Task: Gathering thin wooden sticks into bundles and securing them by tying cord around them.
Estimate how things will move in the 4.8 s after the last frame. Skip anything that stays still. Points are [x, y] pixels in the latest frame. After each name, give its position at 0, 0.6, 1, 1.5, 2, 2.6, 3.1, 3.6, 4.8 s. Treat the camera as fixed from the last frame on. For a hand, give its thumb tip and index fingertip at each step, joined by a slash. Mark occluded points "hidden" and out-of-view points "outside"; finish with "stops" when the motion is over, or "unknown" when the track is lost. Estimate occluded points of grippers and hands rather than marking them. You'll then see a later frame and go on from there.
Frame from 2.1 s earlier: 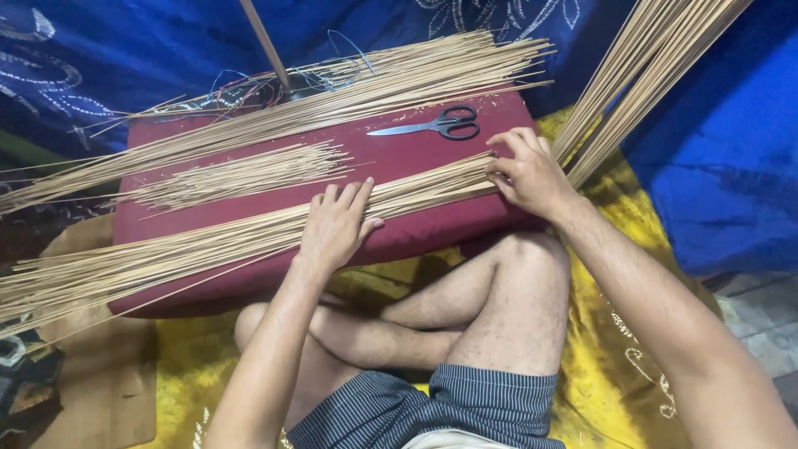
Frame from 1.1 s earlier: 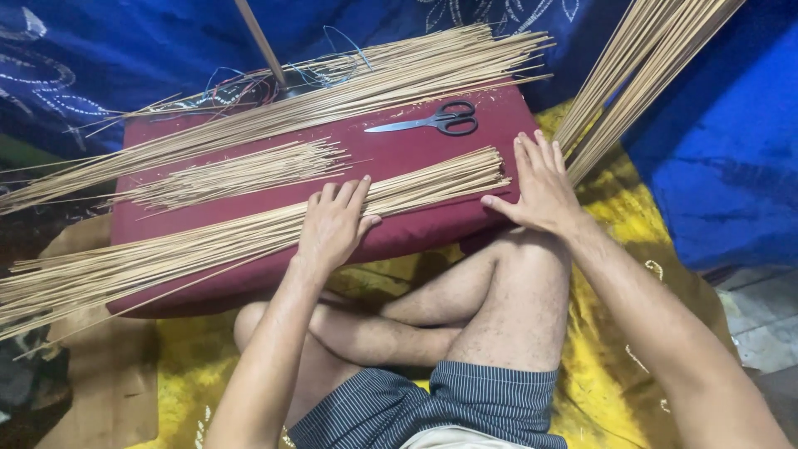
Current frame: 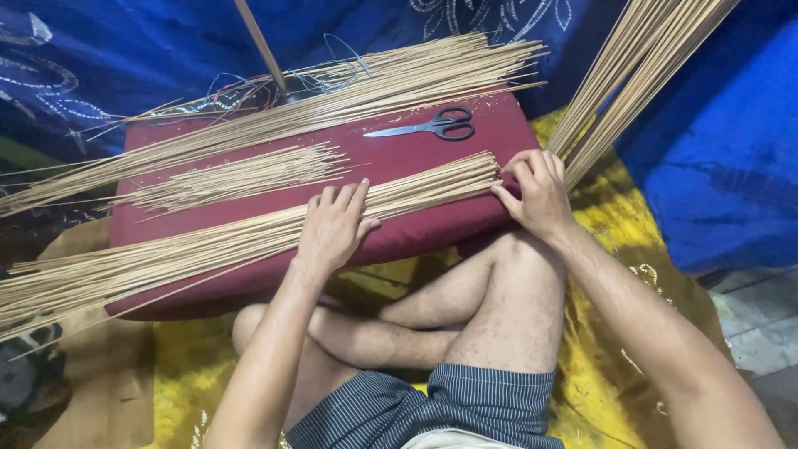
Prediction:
left hand: [376, 222]/[365, 181] [376, 222]/[365, 180] [377, 222]/[365, 180] [375, 223]/[364, 183] [314, 249]/[295, 200] [314, 236]/[287, 213] [361, 226]/[354, 189] stops
right hand: [493, 190]/[503, 172] [504, 182]/[503, 178] [499, 185]/[497, 180] [454, 200]/[457, 147] [461, 208]/[458, 162] [461, 199]/[457, 161] [463, 197]/[464, 158] [470, 206]/[498, 141] [471, 200]/[496, 140]

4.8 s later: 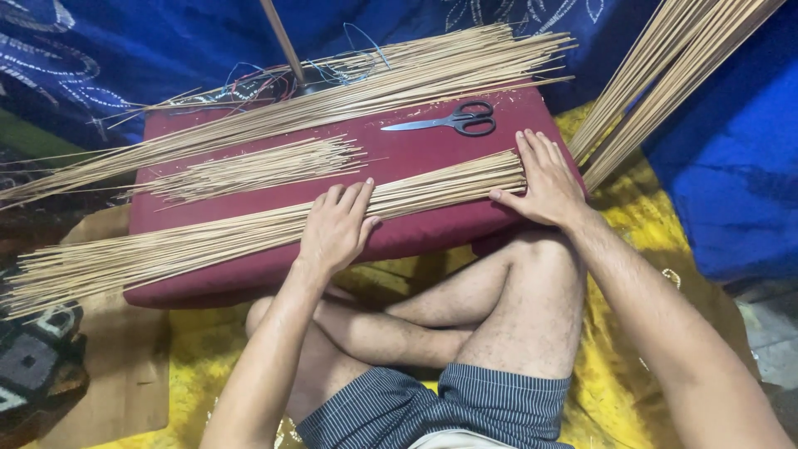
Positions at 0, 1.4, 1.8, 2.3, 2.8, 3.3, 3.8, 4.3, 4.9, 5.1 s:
single long thin wooden stick: hidden hidden hidden hidden hidden [296, 134] [279, 163] [277, 214] [273, 238] [271, 230]
left hand: [377, 217]/[371, 180] [378, 218]/[370, 181] [378, 218]/[368, 180] [376, 223]/[363, 182] [300, 153]/[296, 143] [299, 114]/[301, 112] [326, 150]/[328, 146] [263, 231]/[273, 223] [387, 222]/[389, 219] [380, 207]/[383, 210]
right hand: [491, 197]/[519, 137] [505, 192]/[520, 147] [524, 177]/[527, 148] [490, 179]/[499, 137] [397, 132]/[394, 120] [383, 127]/[386, 116] [384, 147]/[367, 129] [476, 181]/[478, 174] [441, 214]/[441, 209] [493, 192]/[487, 187]

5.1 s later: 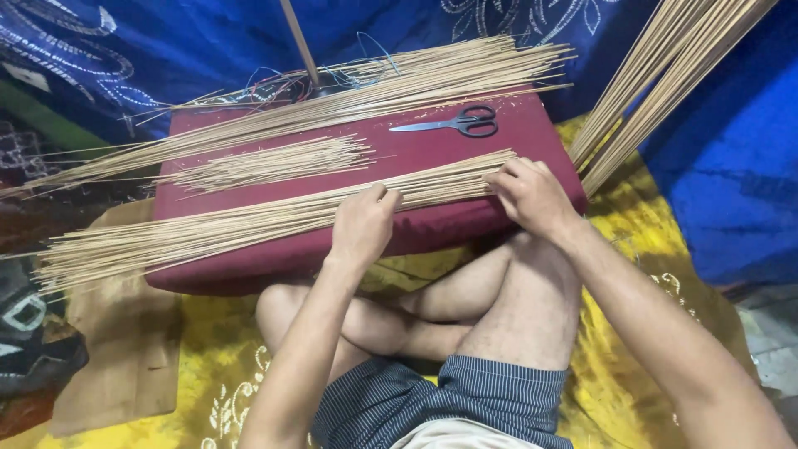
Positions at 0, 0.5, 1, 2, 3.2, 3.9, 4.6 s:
single long thin wooden stick: [287, 217] [288, 213] [285, 218] [282, 237] [271, 258] [290, 234] [347, 221]
left hand: [389, 199]/[392, 202] [401, 187]/[397, 186] [404, 184]/[400, 184] [403, 199]/[400, 210] [423, 234]/[427, 240] [367, 229]/[375, 226] [376, 227]/[382, 220]
right hand: [496, 188]/[490, 184] [514, 167]/[515, 169] [522, 165]/[522, 159] [529, 163]/[542, 150] [473, 217]/[466, 205] [506, 210]/[501, 210] [490, 218]/[486, 218]

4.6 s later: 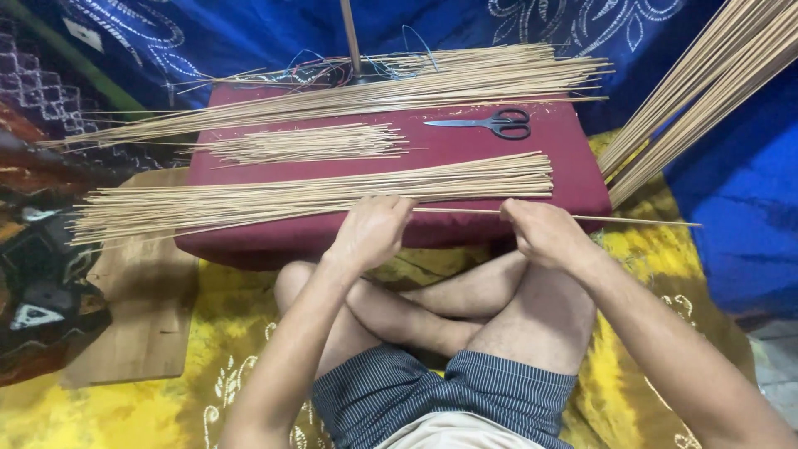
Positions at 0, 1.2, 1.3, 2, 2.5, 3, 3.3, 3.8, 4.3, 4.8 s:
black-handled scissors: [487, 123] [487, 123] [487, 123] [487, 123] [487, 123] [487, 123] [489, 121] [492, 127] [455, 139] [409, 159]
single long thin wooden stick: [374, 208] [436, 224] [437, 224] [433, 222] [454, 210] [440, 215] [429, 209] [426, 207] [435, 215] [436, 219]
left hand: [402, 217]/[408, 211] [410, 229]/[417, 227] [414, 229]/[421, 226] [414, 219]/[418, 220] [377, 183]/[355, 170] [386, 169]/[396, 163] [387, 174]/[398, 171] [391, 175]/[403, 171] stops
right hand: [515, 221]/[510, 221] [455, 232]/[449, 233] [457, 232]/[450, 234] [444, 228]/[433, 227] [463, 215]/[449, 218] [461, 225]/[455, 223] [509, 131]/[507, 118] [512, 144]/[517, 129] [459, 168]/[497, 157] [430, 173]/[452, 161]

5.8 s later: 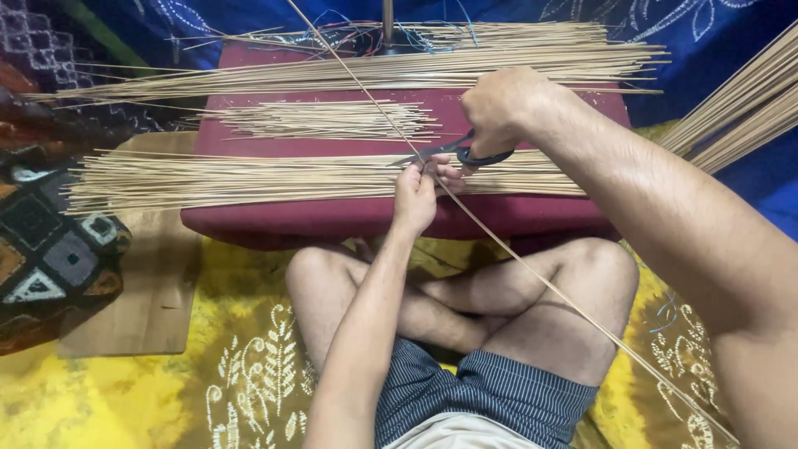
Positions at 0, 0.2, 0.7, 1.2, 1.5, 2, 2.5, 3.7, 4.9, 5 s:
black-handled scissors: [451, 150] [451, 150] [449, 154] [489, 111] [521, 118] stops
single long thin wooden stick: [474, 218] [475, 220] [476, 221] [561, 302] [563, 306] [548, 264] [582, 216] [477, 187] [368, 167] [366, 166]
left hand: [432, 163]/[446, 159] [434, 163]/[446, 159] [436, 165]/[450, 166] [428, 166]/[445, 162] [430, 168]/[446, 165] [405, 153]/[422, 145] [339, 146]/[366, 163] [436, 196]/[443, 190] [431, 159]/[434, 161] [435, 159]/[436, 161]
right hand: [483, 150]/[504, 138] [482, 157]/[506, 138] [477, 156]/[505, 148] [508, 133]/[523, 114] [549, 139]/[556, 119] [465, 202]/[464, 213] [492, 190]/[487, 198] [484, 198]/[477, 193] [594, 165]/[596, 155] [592, 167]/[594, 159]

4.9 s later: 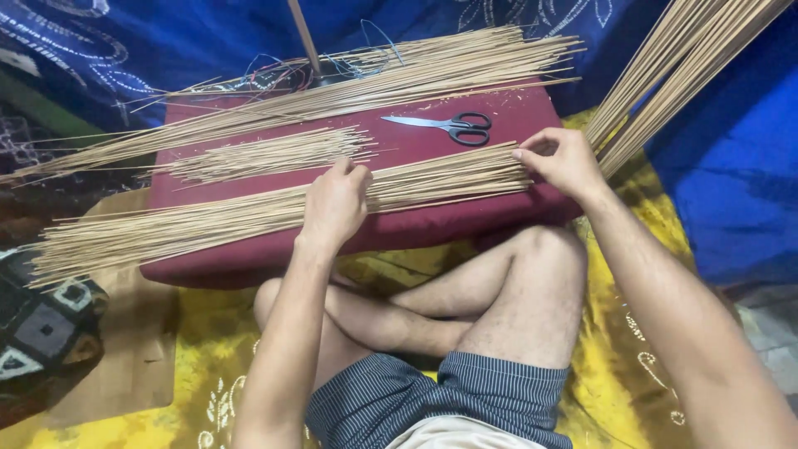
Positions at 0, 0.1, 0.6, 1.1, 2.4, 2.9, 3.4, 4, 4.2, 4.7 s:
left hand: [362, 182]/[366, 183] [367, 181]/[369, 183] [371, 187]/[368, 182] [372, 190]/[371, 186] [382, 196]/[373, 179] [383, 216]/[369, 174] [381, 218]/[368, 177] [420, 205]/[409, 169] stops
right hand: [521, 160]/[522, 150] [521, 161]/[522, 153] [524, 164]/[527, 154] [526, 171]/[521, 164] [522, 194]/[533, 145] [516, 193]/[528, 129] [483, 204]/[484, 147] [485, 202]/[488, 150] [498, 198]/[529, 133] [496, 206]/[523, 143]

